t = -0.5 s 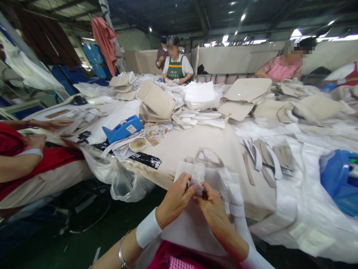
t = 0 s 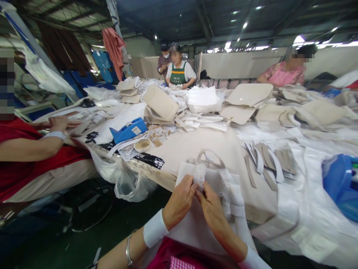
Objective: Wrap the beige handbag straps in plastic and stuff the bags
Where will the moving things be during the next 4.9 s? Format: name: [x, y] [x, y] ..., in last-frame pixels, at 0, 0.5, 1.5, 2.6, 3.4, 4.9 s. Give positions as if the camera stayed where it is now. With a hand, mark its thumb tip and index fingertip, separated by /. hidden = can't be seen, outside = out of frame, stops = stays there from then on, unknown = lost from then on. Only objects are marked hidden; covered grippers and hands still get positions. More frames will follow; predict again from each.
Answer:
beige handbag: [206, 217] [202, 216] [215, 225] [215, 221] [211, 218] [212, 211]
plastic-wrapped bag strap: [199, 178] [194, 183] [192, 209] [195, 204] [189, 220] [188, 195]
left hand: [196, 183]/[201, 188] [161, 232]/[160, 228] [185, 225]/[194, 224] [194, 196]/[194, 196] [193, 196]/[194, 199] [189, 201]/[190, 207]

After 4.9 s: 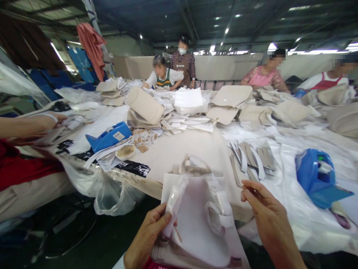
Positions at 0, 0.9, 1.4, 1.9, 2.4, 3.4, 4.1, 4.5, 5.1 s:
beige handbag: [199, 220] [202, 220] [201, 221] [199, 221] [199, 214] [190, 221] [182, 217] [183, 219] [189, 224]
beige and white paper strip: [235, 171] [235, 171] [235, 171] [235, 171] [229, 165] [191, 214] [181, 212] [182, 212] [185, 217]
left hand: [174, 212]/[176, 219] [176, 209]/[178, 211] [178, 210]/[177, 211] [176, 208]/[179, 216] [176, 209]/[177, 213] [169, 210]/[174, 200] [164, 211]/[165, 207] [165, 212]/[170, 206] [170, 211]/[176, 207]
right hand: [247, 191]/[245, 185] [182, 239]/[168, 234] [176, 255]/[168, 255] [227, 189]/[219, 187] [234, 177]/[236, 177] [204, 216]/[203, 225] [182, 208]/[186, 216] [181, 207]/[185, 215] [198, 228]/[185, 213]

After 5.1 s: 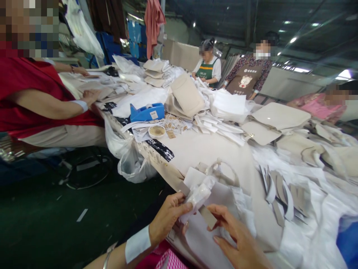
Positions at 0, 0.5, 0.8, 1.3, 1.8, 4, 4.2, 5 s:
beige handbag: [210, 224] [210, 224] [210, 224] [211, 223] [211, 226] [212, 169] [211, 177] [206, 221]
plastic-wrapped bag strap: [199, 197] [192, 199] [192, 202] [187, 196] [188, 202] hidden hidden [197, 196]
beige and white paper strip: [207, 217] [186, 193] [187, 195] [188, 194] [188, 202] hidden hidden [203, 194]
right hand: [216, 232]/[207, 212] [202, 196]/[190, 201] [201, 199]/[193, 202] [199, 195]/[190, 191] [193, 199]/[189, 206] outside outside [197, 204]/[198, 218]

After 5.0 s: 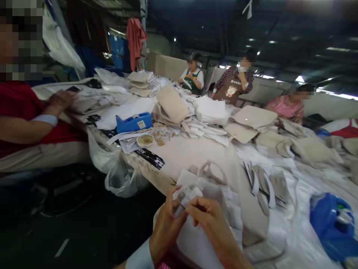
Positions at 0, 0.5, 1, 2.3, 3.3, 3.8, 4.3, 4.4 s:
beige handbag: [201, 224] [201, 226] [202, 225] [198, 214] [209, 168] [205, 181] [206, 183] [209, 181]
left hand: [188, 207]/[181, 188] [185, 212]/[186, 205] [188, 208]/[185, 204] [188, 211]/[185, 193] [215, 169]/[214, 164] [209, 169]/[215, 159] [207, 173]/[214, 162] [210, 173]/[215, 164]
right hand: [188, 206]/[191, 220] [190, 209]/[191, 222] [200, 219]/[199, 213] [185, 211]/[186, 194] unknown

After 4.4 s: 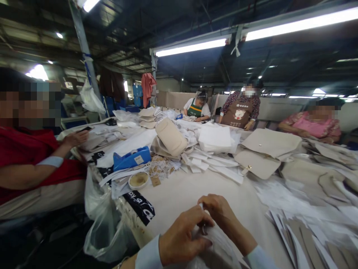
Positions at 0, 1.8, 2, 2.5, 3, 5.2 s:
brown hang tag with string: hidden [179, 164] [203, 184] [266, 266] outside hidden
left hand: [208, 247]/[215, 229] [191, 149]/[191, 150] [204, 163]/[200, 162] [248, 204]/[249, 204] [263, 212]/[259, 210] [287, 252]/[274, 234]
right hand: [204, 208]/[198, 211] [235, 224]/[228, 216] [236, 212]/[229, 197] [247, 216]/[244, 219] [266, 237]/[256, 237] outside/[264, 265]

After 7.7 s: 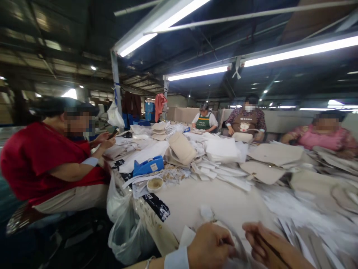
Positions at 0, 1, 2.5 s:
beige handbag: [221, 253] outside outside
brown hang tag with string: [270, 247] [238, 241] [278, 257]
left hand: [237, 255]/[239, 253] [225, 228]/[222, 232] [238, 234]/[256, 237]
right hand: [256, 228]/[247, 230] [247, 241]/[244, 247] [280, 262]/[271, 261]

